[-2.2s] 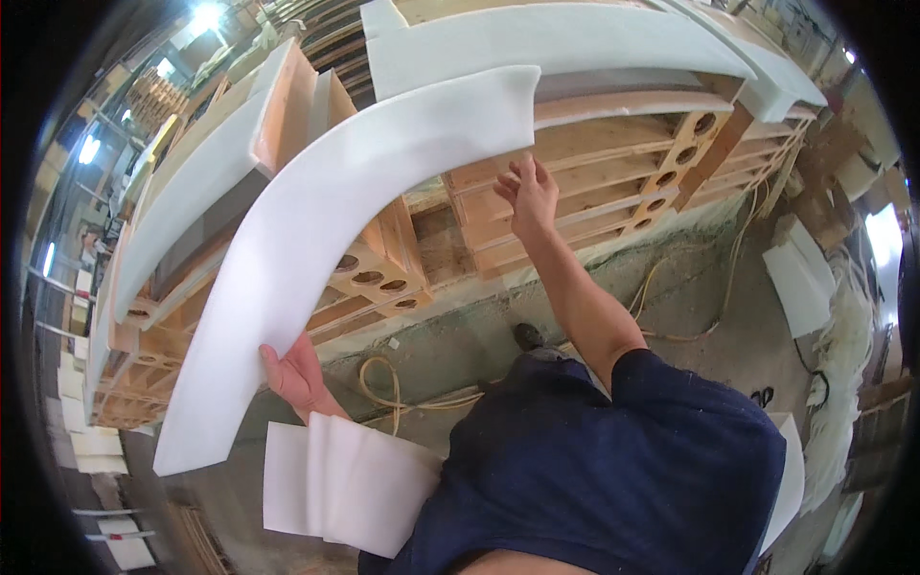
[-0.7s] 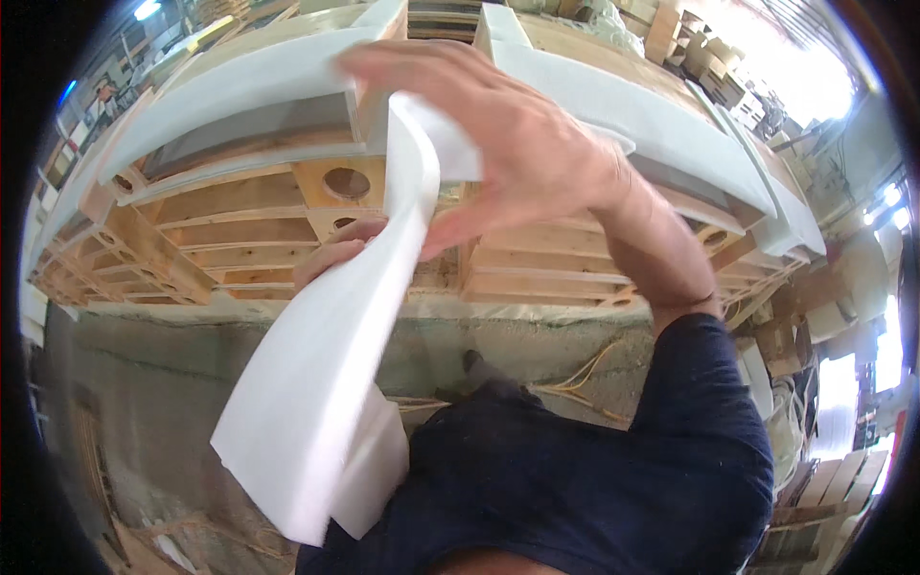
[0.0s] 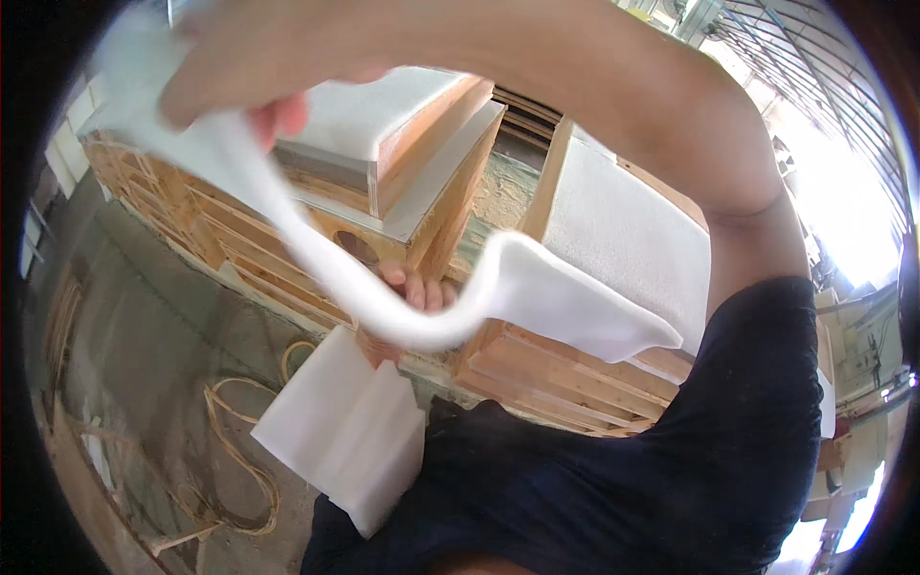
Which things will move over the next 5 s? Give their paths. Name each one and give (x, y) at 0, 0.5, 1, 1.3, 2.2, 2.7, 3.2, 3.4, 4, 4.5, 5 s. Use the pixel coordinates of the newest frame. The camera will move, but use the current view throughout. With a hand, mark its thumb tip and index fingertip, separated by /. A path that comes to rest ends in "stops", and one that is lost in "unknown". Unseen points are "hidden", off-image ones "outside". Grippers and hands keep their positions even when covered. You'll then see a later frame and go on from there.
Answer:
long white foam strip: (352, 287) (422, 195) (479, 179) (508, 217) (546, 214) (543, 222) (554, 224) (557, 228) (542, 229) (525, 206) (537, 194)
bundle of white foam strips: (349, 424) (365, 436) (435, 412) (438, 399) (448, 379) (440, 373) (453, 387) (455, 386) (396, 374) (354, 413) (362, 392)
left hand: (375, 307)/(393, 278) (404, 227)/(428, 209) (470, 193)/(476, 194) (503, 177)/(494, 184) (522, 183)/(524, 182) (531, 184)/(532, 184) (531, 184)/(535, 183) (533, 182)/(537, 182) (521, 230)/(526, 228) (512, 255)/(515, 246) (549, 278)/(528, 214)
right hand: (209, 83)/(227, 74) outside (531, 31)/(536, 39) (530, 80)/(531, 82) (559, 93)/(566, 88) (570, 93)/(573, 89) (546, 134)/(555, 128) (548, 142)/(558, 134) (523, 209)/(546, 207) (531, 281)/(534, 266) (595, 314)/(588, 317)

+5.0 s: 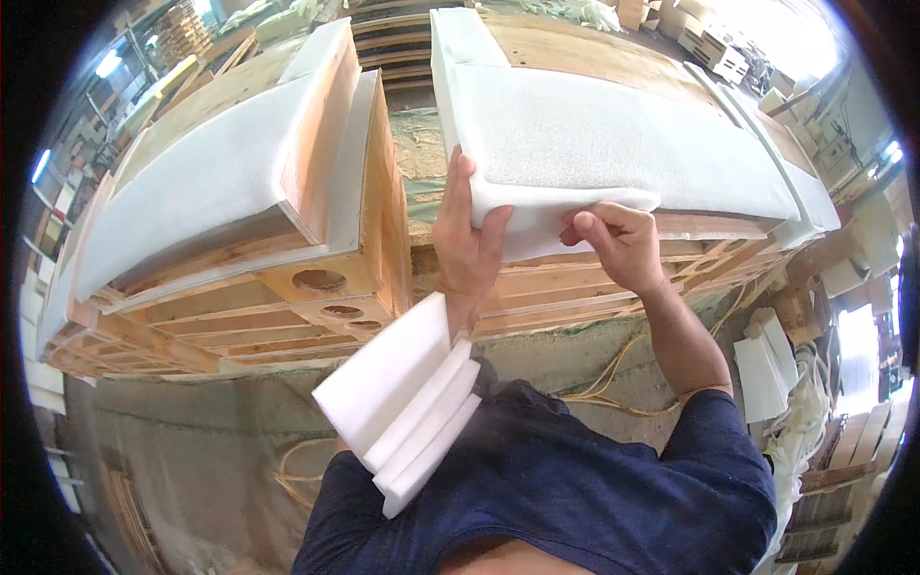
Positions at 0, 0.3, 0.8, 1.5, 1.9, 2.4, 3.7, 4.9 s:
long white foam strip: (457, 137) (450, 144) (480, 149) (456, 156) (457, 180) stops
long white foam strip: hidden hidden hidden hidden hidden (402, 574) (203, 427) (163, 470)
bundle of white foam strips: (402, 405) (405, 400) (440, 385) (441, 424) (424, 572) outside outside outside
left hand: (510, 207)/(459, 159) (513, 234)/(459, 187) (537, 259)/(464, 191) (520, 259)/(455, 195) (484, 364)/(477, 315) (314, 367)/(294, 289) (244, 488)/(237, 470) (170, 506)/(158, 482)
right hand: (572, 219)/(566, 224) (591, 172)/(586, 184) (412, 52)/(418, 37) (421, 195)/(451, 170) outside/(368, 558) (372, 574)/(374, 571) (202, 398)/(198, 355) (163, 481)/(168, 478)

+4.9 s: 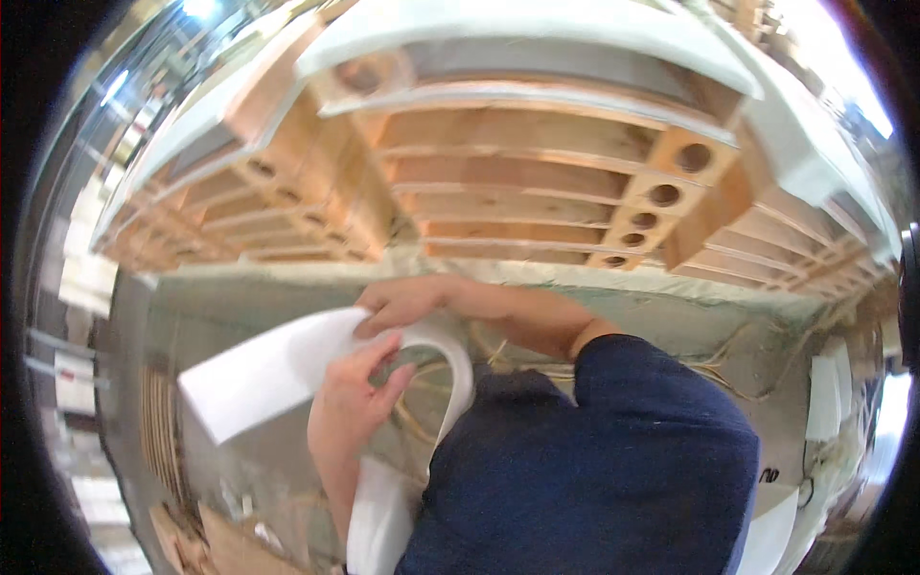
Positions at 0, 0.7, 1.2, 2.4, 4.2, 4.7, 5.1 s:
long white foam strip: (367, 328) (287, 249) (262, 219) (278, 117) (255, 182) (212, 162) (187, 117)
bundle of white foam strips: (381, 517) (226, 386) (189, 312) (205, 235) (188, 262) (180, 259) (151, 198)
left hand: (402, 375)/(393, 332) (240, 275)/(246, 257) (250, 225)/(264, 206) (268, 108)/(279, 98) (252, 182)/(266, 162) (190, 209)/(190, 194) (171, 169)/(143, 167)
right hand: (365, 343)/(362, 344) (354, 259)/(353, 243) (337, 219)/(352, 209) (398, 59)/(425, 54) (258, 154)/(251, 142) (215, 154)/(221, 140) (178, 97)/(182, 90)

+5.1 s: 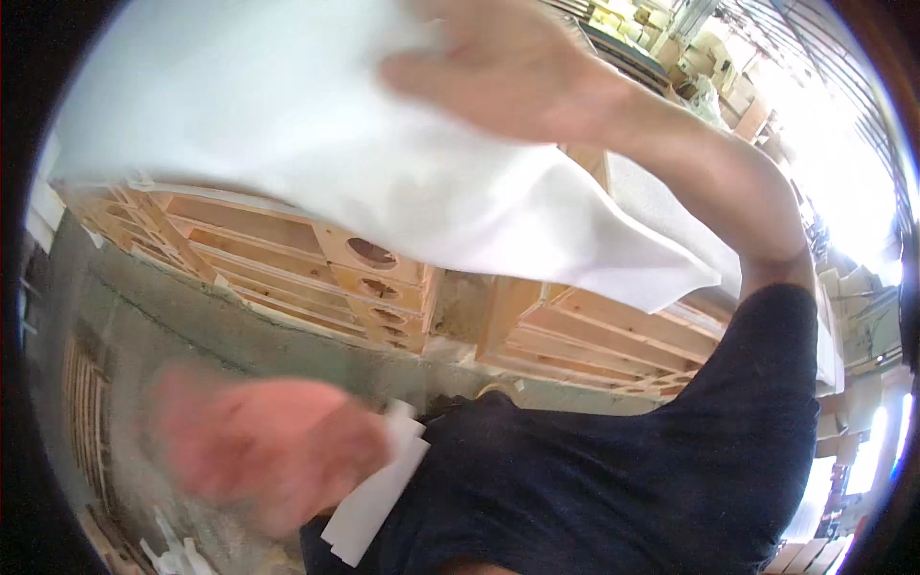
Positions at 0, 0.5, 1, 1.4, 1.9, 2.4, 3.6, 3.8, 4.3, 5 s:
long white foam strip: (388, 158) (544, 132) (565, 153) (578, 140) (593, 138) (587, 148) (586, 158) (588, 156) (572, 122) (627, 136)
bundle of white foam strips: (377, 489) (463, 434) (450, 407) (471, 357) (496, 358) (501, 355) (517, 356) (518, 355) (498, 370) (448, 327)
left hand: (343, 326)/(256, 318) (500, 156)/(525, 151) (536, 168)/(541, 175) (597, 178)/(571, 159) (607, 148)/(579, 133) (568, 152)/(561, 154) (568, 153)/(567, 155) (572, 152)/(571, 154) (566, 153)/(575, 149) (616, 257)/(596, 179)
right hand: (399, 80)/(390, 58) (540, 11)/(541, 11) (561, 68)/(560, 67) (557, 81)/(533, 56) (582, 92)/(572, 83) (547, 60)/(550, 58) (568, 84)/(575, 78) (579, 97)/(583, 88) (568, 160)/(582, 148) (600, 332)/(586, 285)

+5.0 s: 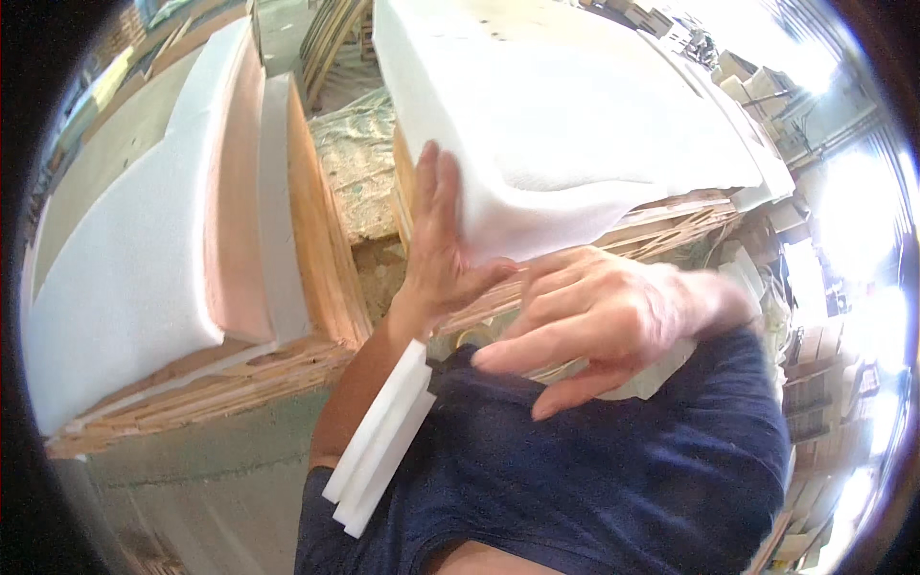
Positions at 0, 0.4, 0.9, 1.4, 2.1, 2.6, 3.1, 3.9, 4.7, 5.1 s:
long white foam strip: (453, 137) (453, 146) (130, 508) (130, 508) (130, 508) (130, 508) (130, 508) (130, 508) hidden hidden
long white foam strip: hidden hidden hidden outside hidden hidden (134, 548) (137, 477) hidden hidden
bundle of white foam strips: (382, 438) (422, 433) (453, 556) outside outside outside hidden (123, 544) hidden hidden
left hand: (515, 235)/(443, 151) (513, 254)/(411, 188) (388, 303)/(365, 279) unknown
right hand: (539, 390)/(496, 351) (637, 232)/(593, 242) (449, 557)/(426, 551) outside unknown

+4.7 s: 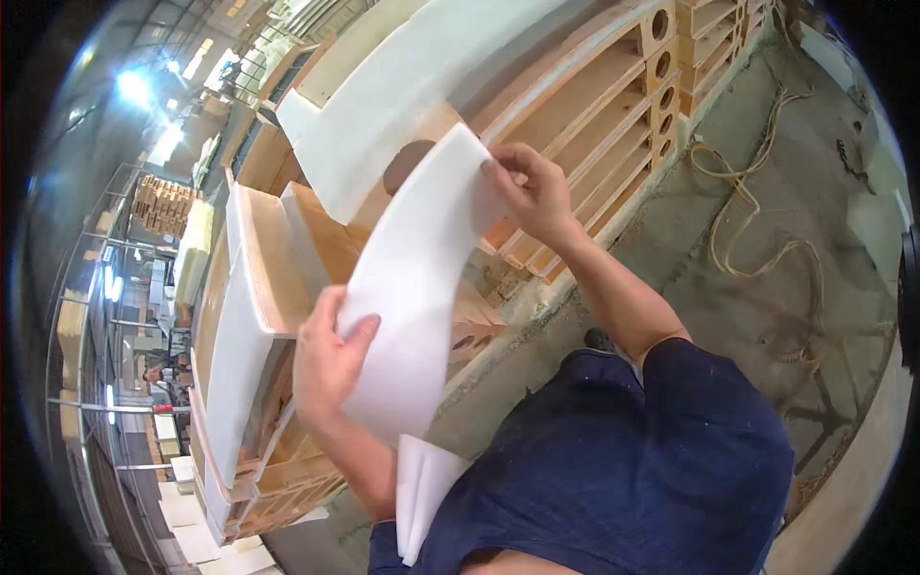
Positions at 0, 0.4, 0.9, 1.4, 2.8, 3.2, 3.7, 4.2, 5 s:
long white foam strip: (402, 302) (385, 264) (384, 276) (365, 280) (400, 391) (254, 400) (284, 255) (332, 211) (349, 173)
bundle of white foam strips: (423, 492) (440, 469) (439, 463) (429, 476) (439, 525) (345, 530) (463, 452) (464, 417) (404, 374)
left hand: (378, 322)/(360, 298) (345, 271)/(331, 258) (355, 267)/(341, 262) (350, 228)/(335, 252) (389, 440)/(376, 425) (279, 461)/(242, 498) (310, 288)/(285, 277) (321, 240)/(326, 237) (333, 193)/(339, 187)
right hand: (488, 167)/(486, 158) (465, 133)/(467, 122) (424, 169)/(438, 123) (367, 219)/(379, 180) (398, 367)/(383, 359) (275, 373)/(280, 353) (227, 247)/(210, 226) (255, 164)/(244, 158) (298, 151)/(297, 151)

